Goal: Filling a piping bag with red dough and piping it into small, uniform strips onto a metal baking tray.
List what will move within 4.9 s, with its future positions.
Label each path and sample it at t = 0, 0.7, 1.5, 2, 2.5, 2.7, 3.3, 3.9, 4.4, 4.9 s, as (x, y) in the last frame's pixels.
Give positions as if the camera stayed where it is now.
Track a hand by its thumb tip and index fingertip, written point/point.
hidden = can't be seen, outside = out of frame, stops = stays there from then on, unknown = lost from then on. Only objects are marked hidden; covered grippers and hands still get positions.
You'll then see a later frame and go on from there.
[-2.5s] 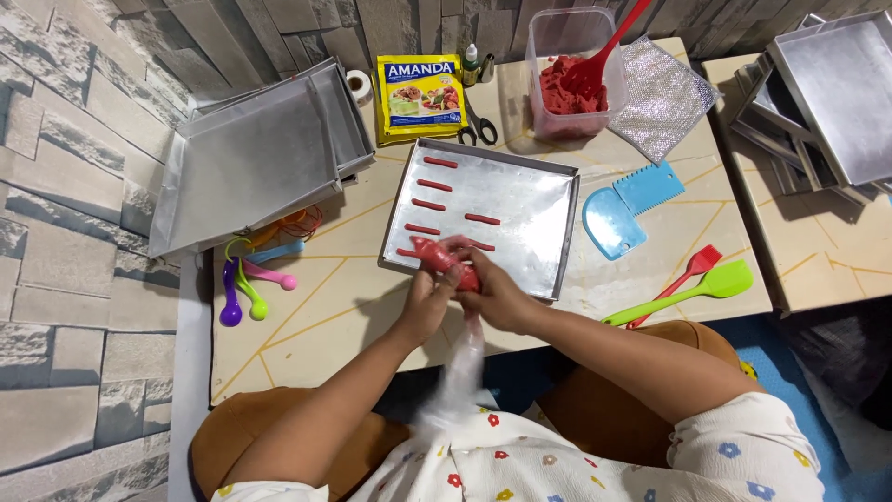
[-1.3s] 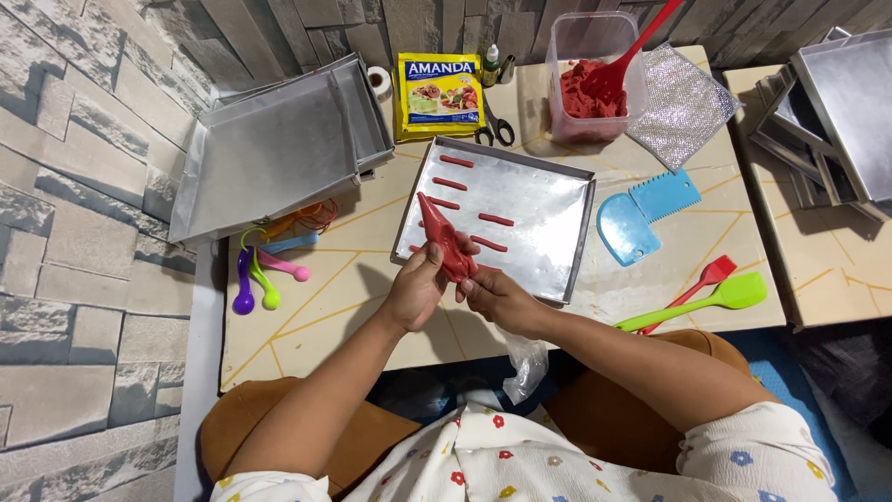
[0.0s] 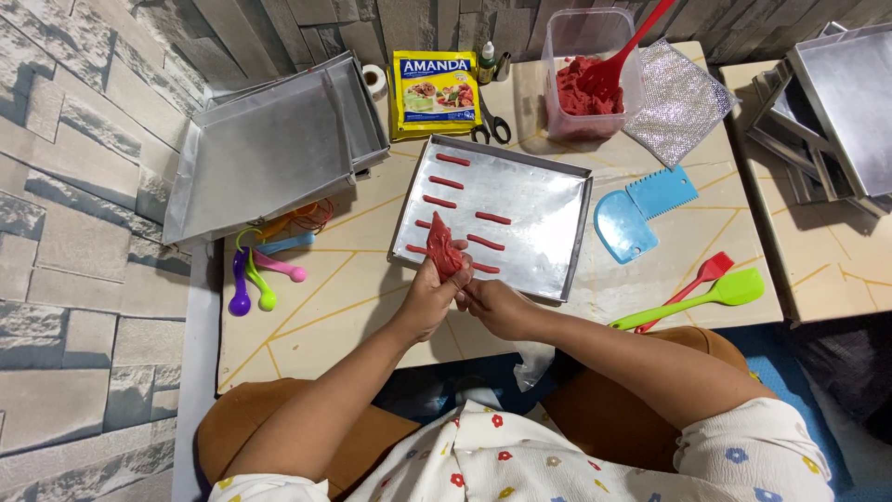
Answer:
left hand: (470, 270)/(465, 245) (461, 258)/(459, 267) (461, 273)/(468, 238) (462, 262)/(467, 257) (456, 272)/(457, 233) (463, 270)/(461, 228) (462, 269)/(470, 249) (457, 269)/(455, 279) (454, 265)/(464, 268) (460, 268)/(469, 272)
right hand: (457, 297)/(465, 314) (456, 304)/(465, 318) (456, 297)/(469, 317) (456, 298)/(464, 319) (465, 275)/(472, 298) (463, 273)/(470, 295) (457, 289)/(470, 311) (454, 306)/(461, 314) (454, 302)/(461, 314) (454, 305)/(464, 321)

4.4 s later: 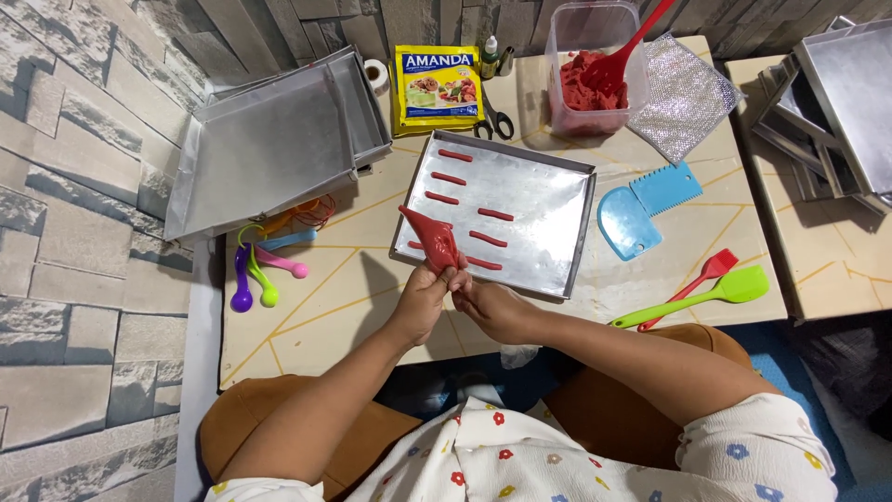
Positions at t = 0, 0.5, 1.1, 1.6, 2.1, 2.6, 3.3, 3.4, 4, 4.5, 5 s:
clear piping bag of red dough: (439, 245) (443, 246) (436, 246) (451, 237) (451, 240) (450, 244) (463, 259) (466, 259) (480, 268) (501, 246) (509, 245)
left hand: (455, 262)/(465, 266) (461, 265)/(470, 270) (457, 268)/(455, 266) (452, 264)/(467, 256) (457, 262)/(466, 268) (453, 268)/(457, 274) (466, 277)/(471, 275) (468, 277)/(476, 277) (481, 307)/(480, 272) (490, 303)/(487, 310) (489, 300)/(499, 307)
right hand: (455, 300)/(463, 312) (455, 303)/(465, 319) (450, 304)/(461, 317) (462, 293)/(468, 312) (454, 307)/(465, 322) (453, 307)/(464, 320) (490, 254)/(480, 236) (486, 255)/(471, 241) (456, 290)/(462, 263) (489, 243)/(488, 239) (492, 252)/(494, 234)

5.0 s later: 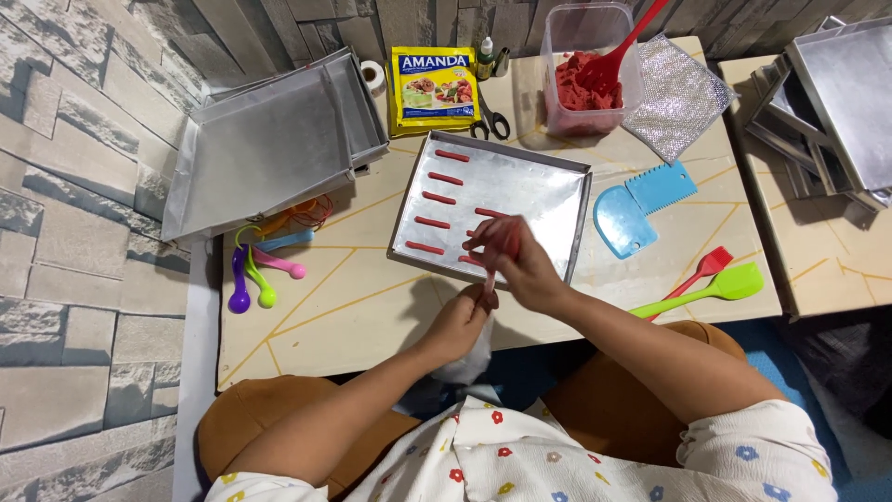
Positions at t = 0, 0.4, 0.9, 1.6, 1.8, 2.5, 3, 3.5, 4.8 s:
clear piping bag of red dough: (505, 244) (474, 266) (506, 240) (467, 277) (495, 243) (524, 197) (510, 202) (508, 201) (525, 204)
left hand: (486, 300)/(496, 307) (483, 290)/(475, 296) (479, 296)/(474, 293) (517, 345)/(500, 344) (496, 335)/(500, 323) (399, 226)/(403, 210) stops
right hand: (488, 252)/(490, 234) (473, 278)/(468, 251) (494, 239)/(485, 224) (452, 293)/(452, 275) (484, 245)/(482, 236) (513, 199)/(526, 195) (499, 203)/(520, 200) (500, 207)/(522, 201) (521, 206)/(535, 205)

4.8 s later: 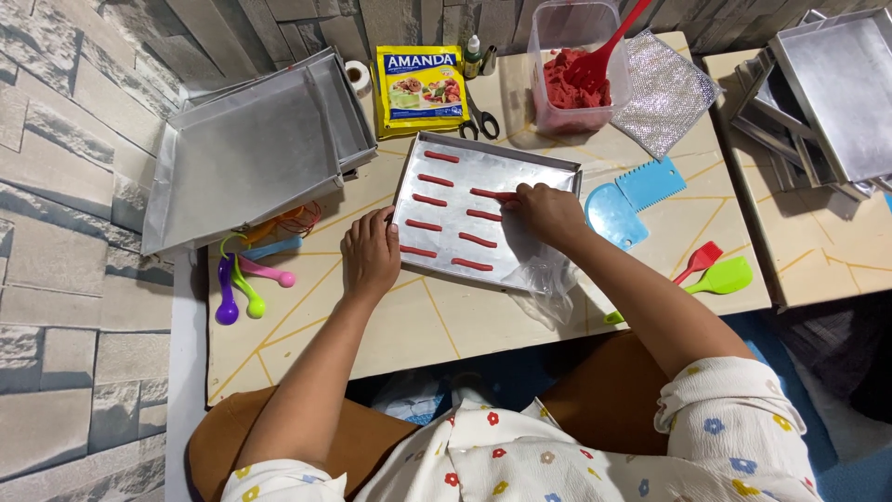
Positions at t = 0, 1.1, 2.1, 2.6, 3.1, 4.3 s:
clear piping bag of red dough: (516, 201) (525, 202) (502, 169) (502, 170) (512, 173) (527, 176)
right hand: (512, 203)/(526, 201) (522, 205)/(537, 202) (498, 177)/(513, 172) (499, 178)/(516, 172) (507, 179)/(523, 177) (521, 181)/(535, 183)

